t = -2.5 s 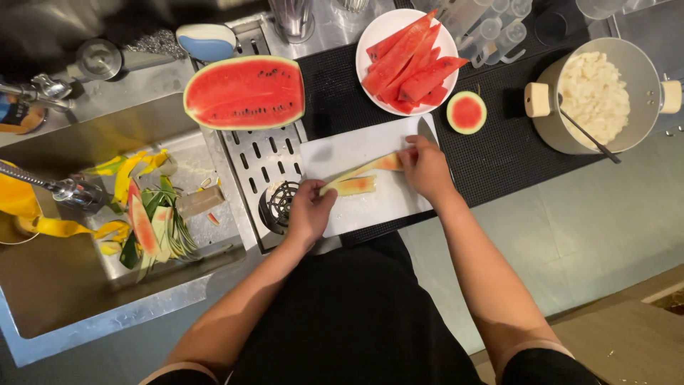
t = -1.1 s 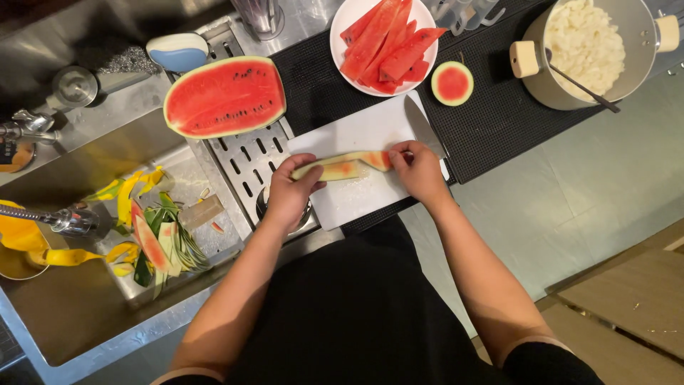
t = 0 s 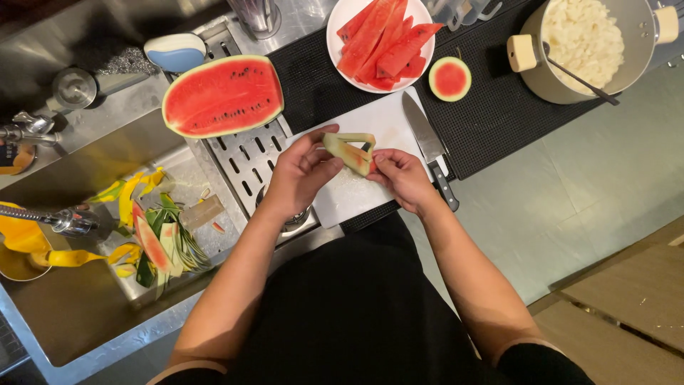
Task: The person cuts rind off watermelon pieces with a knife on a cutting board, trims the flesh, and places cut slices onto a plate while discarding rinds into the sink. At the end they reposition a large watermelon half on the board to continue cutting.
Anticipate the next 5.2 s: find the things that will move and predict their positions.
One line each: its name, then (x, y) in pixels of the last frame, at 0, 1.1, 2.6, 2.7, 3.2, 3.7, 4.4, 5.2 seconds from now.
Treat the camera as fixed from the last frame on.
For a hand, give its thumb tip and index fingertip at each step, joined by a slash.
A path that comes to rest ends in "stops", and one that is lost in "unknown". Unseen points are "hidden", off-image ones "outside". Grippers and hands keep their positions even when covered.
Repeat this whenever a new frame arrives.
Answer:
slit watermelon rind strip: (352, 153) (372, 137) (374, 168) (374, 165) (371, 168) (369, 161) (350, 167) (371, 172)
left hand: (339, 165)/(338, 130) (366, 165)/(384, 146) (392, 179)/(391, 150) (384, 172)/(382, 147) (372, 173)/(368, 160) (364, 158)/(361, 145) (314, 147)/(309, 135) (342, 172)/(349, 170)
right hand: (379, 157)/(370, 157) (378, 157)/(377, 148) (385, 162)/(387, 159) (384, 166)/(384, 158) (381, 163)/(377, 154) (375, 162)/(381, 156) (383, 187)/(374, 188) (386, 185)/(376, 183)

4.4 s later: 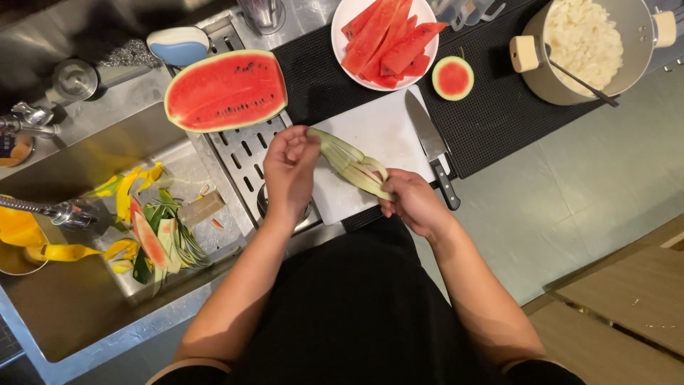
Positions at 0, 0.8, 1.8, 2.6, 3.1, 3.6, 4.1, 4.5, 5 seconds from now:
slit watermelon rind strip: (352, 164) (372, 170) (353, 165) (353, 161) (350, 163) (366, 170) (349, 169) (351, 172) (375, 172)
left hand: (317, 143)/(311, 131) (343, 169)/(350, 168) (333, 147)/(341, 149) (352, 156)/(347, 139) (337, 148)/(344, 140) (357, 162)/(356, 148) (346, 160)/(347, 145) (347, 165)/(346, 153) (361, 178)/(353, 164)
right hand: (385, 185)/(375, 186) (388, 183)/(377, 180) (390, 187)/(381, 187) (381, 172)/(375, 172) (396, 184)/(392, 183) (387, 155)/(381, 146) (371, 177)/(372, 169) (371, 174)/(382, 155) (384, 182)/(379, 172)

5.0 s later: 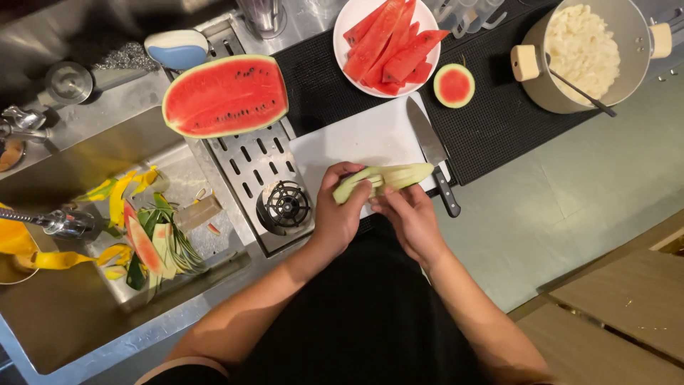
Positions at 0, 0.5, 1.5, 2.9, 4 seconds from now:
slit watermelon rind strip: (381, 179) (384, 179) (378, 196) (365, 201) (371, 197)
left hand: (366, 184)/(359, 170) (353, 199)/(367, 166) (372, 187)/(373, 176) (361, 203)/(365, 186) (354, 194)/(354, 182)
right hand: (389, 189)/(384, 178) (387, 181)/(384, 165) (379, 193)/(374, 177) (370, 196)/(369, 184) (373, 192)/(371, 183)

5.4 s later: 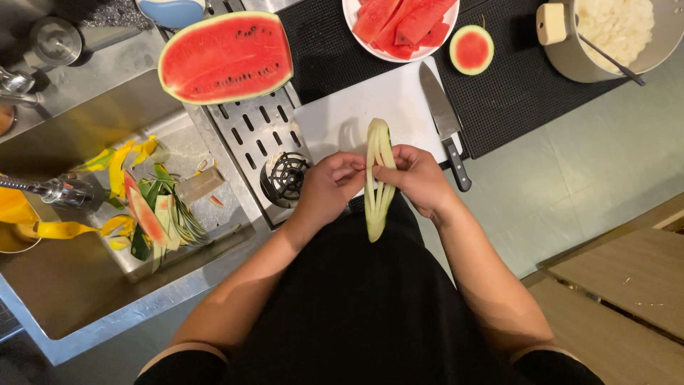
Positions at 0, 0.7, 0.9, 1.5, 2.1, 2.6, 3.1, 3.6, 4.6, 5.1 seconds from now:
left hand: (365, 174)/(364, 161) (364, 176)/(375, 164) (362, 179)/(374, 166) (366, 176)/(380, 160) (367, 175)/(380, 159) (364, 171)/(378, 160) (366, 175)/(378, 161) (369, 172)/(382, 160) stops
right hand: (376, 169)/(377, 161) (379, 176)/(376, 166) (383, 176)/(378, 164) (392, 170)/(387, 164) (385, 170)/(381, 164) (380, 175)/(379, 164) (387, 172)/(383, 164) (396, 167)/(388, 159) (394, 165)/(391, 147) (392, 166)/(386, 143)

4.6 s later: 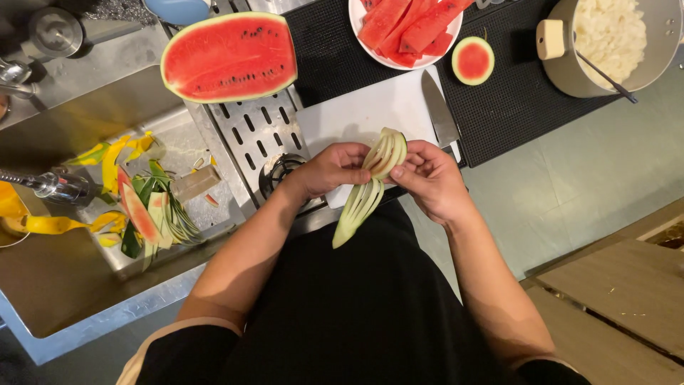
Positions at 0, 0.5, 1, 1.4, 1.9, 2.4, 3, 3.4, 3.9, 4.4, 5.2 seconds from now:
slit watermelon rind strip: (373, 181) (369, 183) (373, 181) (372, 181) (376, 172) (380, 171) (376, 173) (373, 172) (373, 166) (386, 164) (393, 164)
left hand: (369, 177)/(383, 160) (366, 183)/(384, 160) (367, 179)/(384, 157) (369, 178)/(385, 156) (376, 169)/(386, 148) (378, 168)/(386, 150) (354, 128)/(385, 145) (359, 132)/(383, 138) (350, 159)/(375, 145) (377, 193)/(375, 160) (377, 186)/(382, 172)
right hand: (397, 169)/(393, 151) (394, 169)/(389, 147) (398, 165)/(406, 135) (388, 165)/(406, 137) (389, 169)/(398, 146) (389, 164)/(401, 152) (390, 161)/(389, 157) (383, 158)/(381, 160) (371, 169)/(372, 160) (372, 173)/(377, 157) (385, 172)/(390, 157)

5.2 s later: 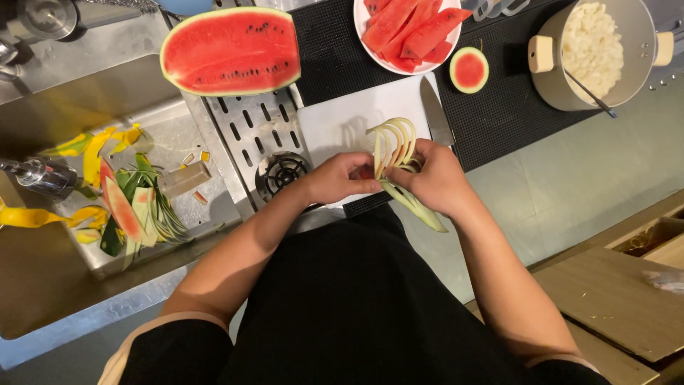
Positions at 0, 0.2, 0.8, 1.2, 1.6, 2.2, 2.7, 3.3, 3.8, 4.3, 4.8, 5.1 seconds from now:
slit watermelon rind strip: (395, 167) (393, 167) (393, 160) (386, 153) (381, 157) (389, 176) (376, 174) (379, 182) (385, 172) (394, 135) (400, 144) (402, 140)
left hand: (379, 188)/(383, 175) (380, 187)/(384, 173) (377, 188)/(386, 171) (374, 186)/(384, 167) (373, 187)/(384, 167) (371, 195)/(382, 178) (372, 192)/(379, 175) (372, 214)/(379, 183) (371, 197)/(378, 176) (370, 156)/(365, 134) (378, 169)/(377, 135) (385, 158)/(380, 135)
right hand: (389, 174)/(394, 160) (387, 176)/(392, 159) (383, 175)/(394, 157) (380, 174)/(395, 154) (378, 175)/(394, 158) (398, 185)/(391, 173) (383, 199)/(388, 179) (381, 202)/(390, 189) (384, 193)/(395, 173) (391, 149)/(397, 122) (396, 145)/(389, 123) (409, 143)/(397, 127)

